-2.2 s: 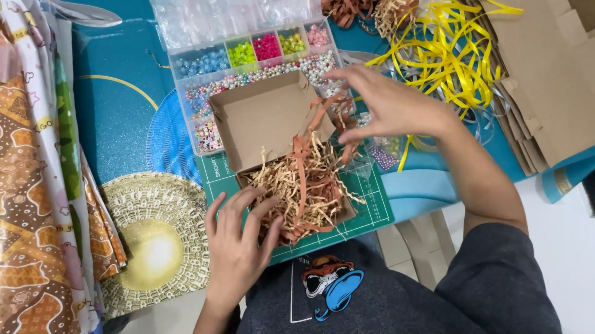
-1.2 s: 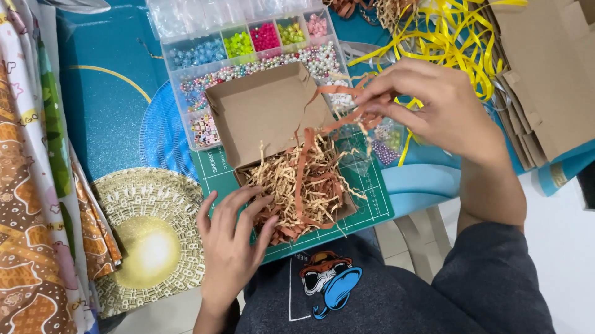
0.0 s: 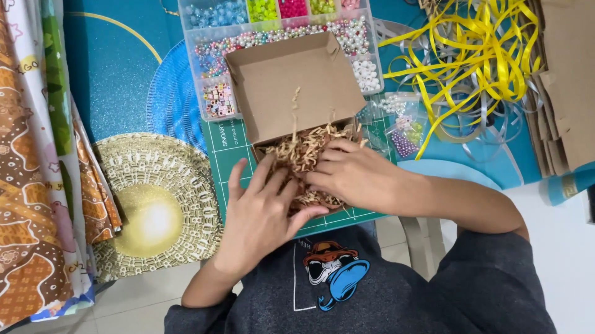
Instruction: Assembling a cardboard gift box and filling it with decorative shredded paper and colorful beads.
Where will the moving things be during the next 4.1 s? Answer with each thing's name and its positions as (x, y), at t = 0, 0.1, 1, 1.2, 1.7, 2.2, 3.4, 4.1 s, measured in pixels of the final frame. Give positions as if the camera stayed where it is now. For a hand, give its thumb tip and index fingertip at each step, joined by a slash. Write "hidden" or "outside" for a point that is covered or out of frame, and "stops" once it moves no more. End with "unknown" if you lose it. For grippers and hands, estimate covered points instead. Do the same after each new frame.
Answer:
bunch of tan and rust shredded paper: (305, 167) (303, 172) (310, 177) (310, 170) (321, 161) (302, 171) (302, 156) (303, 175)
left hand: (328, 209)/(292, 187) (320, 203)/(279, 188) (306, 187)/(256, 128) (284, 180)/(270, 136) (289, 186)/(264, 135) (284, 172)/(275, 138) (273, 192)/(280, 181) (278, 186)/(272, 187)
right hand: (321, 189)/(312, 182) (327, 188)/(327, 183) (318, 176)/(297, 140) (319, 167)/(297, 105) (359, 124)/(338, 91) (324, 150)/(312, 140) (336, 187)/(330, 167) (329, 171)/(329, 172)

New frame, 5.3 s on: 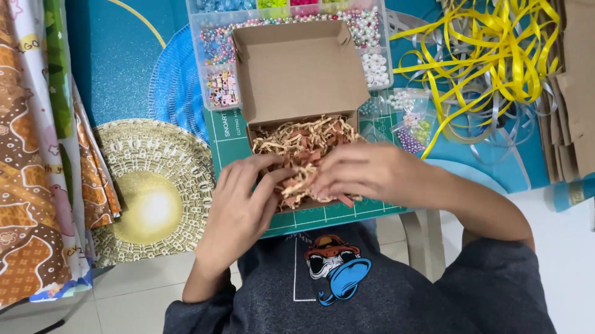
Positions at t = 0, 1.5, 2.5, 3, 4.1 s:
brown cardboard box: (302, 114) (278, 108) (284, 116) (281, 117) (286, 111)
bunch of tan and rust shredded paper: (303, 158) (292, 155) (317, 167) (311, 173) (295, 144)
left hand: (275, 186)/(287, 170) (259, 181)/(259, 159) (280, 157)/(311, 137) (288, 167)/(314, 151) (255, 172)/(250, 143)
right hand: (327, 198)/(314, 187) (352, 180)/(330, 167) (353, 143)/(345, 98) (328, 147)/(326, 139) (285, 195)/(274, 194)

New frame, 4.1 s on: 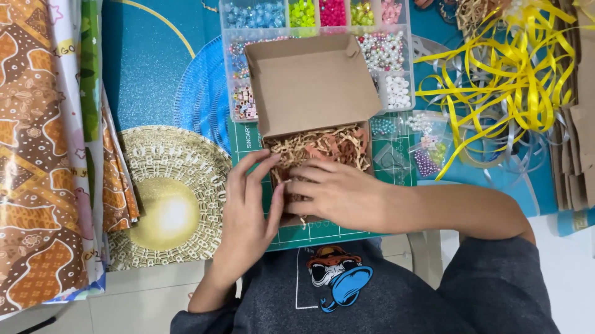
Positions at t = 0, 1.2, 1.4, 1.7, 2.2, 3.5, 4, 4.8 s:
bunch of tan and rust shredded paper: (318, 158) (305, 172) (311, 168) (313, 167) (314, 163) (317, 162) (319, 160) (314, 176)
left hand: (278, 184)/(276, 156) (310, 212)/(307, 212) (320, 227)/(301, 201) (315, 222)/(292, 198) (312, 222)/(291, 210) (273, 193)/(263, 147) (278, 195)/(267, 147) (286, 197)/(274, 154)
right hand: (304, 208)/(292, 206) (323, 170)/(298, 154) (336, 162)/(306, 149) (363, 162)/(335, 153) (363, 188)/(359, 198) (295, 186)/(285, 181) (304, 217)/(305, 213) (323, 181)/(291, 160)

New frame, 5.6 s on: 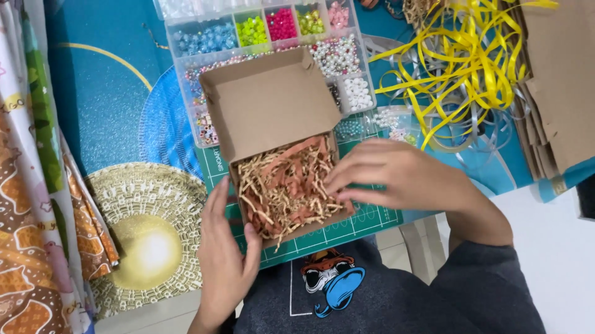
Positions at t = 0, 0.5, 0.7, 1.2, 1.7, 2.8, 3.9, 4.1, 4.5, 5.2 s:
small bag of teal beads: (350, 128) (350, 128) (346, 129) (347, 132) (355, 131) (327, 245) (311, 226) (309, 220) (304, 214) (298, 218)
left hand: (249, 224)/(224, 186) (248, 221)/(216, 184) (249, 219)/(218, 183) (256, 219)/(227, 183) (259, 218)/(230, 182) (334, 266)/(326, 218) (324, 241)/(305, 209) (325, 233)/(304, 205) (325, 220)/(301, 199) (315, 217)/(295, 204)
right hand: (341, 202)/(330, 195) (356, 139)/(367, 117) (353, 140)/(366, 121) (359, 130)/(368, 131) (363, 134)/(362, 125) (329, 234)/(322, 220) (377, 164)/(368, 157) (371, 162)/(367, 159) (350, 199)/(345, 201) (319, 214)/(313, 206)

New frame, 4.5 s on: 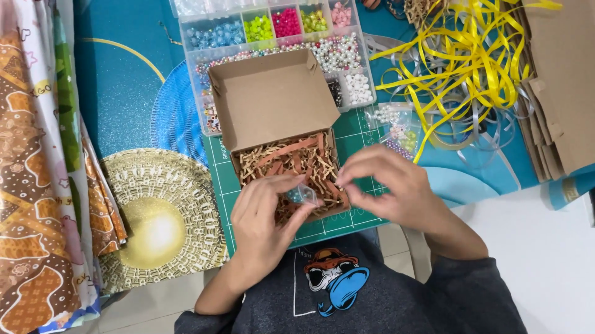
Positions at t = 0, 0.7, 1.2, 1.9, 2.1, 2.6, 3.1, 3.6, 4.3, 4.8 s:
small bag of teal beads: (299, 195) (295, 198) (318, 137) (313, 147) stops
small bag of pale pink beads: (398, 132) (398, 132) (398, 132) (398, 132) (397, 131) (355, 142) (288, 165) (273, 168) (266, 164) (262, 162)
left hand: (320, 204)/(298, 181) (312, 201)/(292, 187) (278, 196)/(247, 173) (264, 195)/(246, 178) (271, 195)/(253, 178) (265, 194)/(251, 180) (232, 205)/(224, 201) (240, 206)/(231, 201) stops
right hand: (346, 183)/(340, 183) (313, 195)/(307, 186) (328, 140)/(324, 133) (394, 105)/(400, 104) (394, 108)/(406, 106) (355, 141)/(357, 139) (285, 166)/(282, 155) (257, 159)/(264, 152) (261, 170)/(263, 154) (257, 169)/(253, 138)

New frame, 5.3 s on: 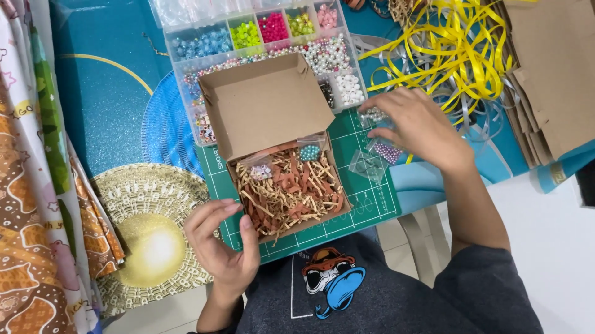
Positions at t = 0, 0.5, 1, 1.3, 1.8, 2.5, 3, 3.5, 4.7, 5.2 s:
small bag of white pearl beads: (374, 115) (373, 121) (378, 119) (360, 128) (359, 139) (270, 216) (273, 208) stops
small bag of purple beads: (387, 152) (387, 152) (387, 152) (387, 152) (387, 152) (387, 152) (386, 152) (389, 144) (324, 166) (323, 181)
left hand: (244, 216)/(232, 209) (244, 211)/(234, 205) (245, 214)/(235, 207) (242, 214)/(232, 208) (237, 213)/(236, 203) (242, 213)/(246, 192) (295, 229)/(259, 184) (293, 224)/(246, 177) (245, 226)/(241, 193) (249, 223)/(245, 192)
right hand: (372, 140)/(362, 111) (374, 133)/(363, 115) (385, 114)/(386, 108) (372, 125)/(378, 121) (369, 133)/(367, 131) (280, 228)/(281, 225) (374, 149)/(384, 125) (375, 147)/(377, 140) (343, 169)/(344, 165) (341, 196)/(329, 197)

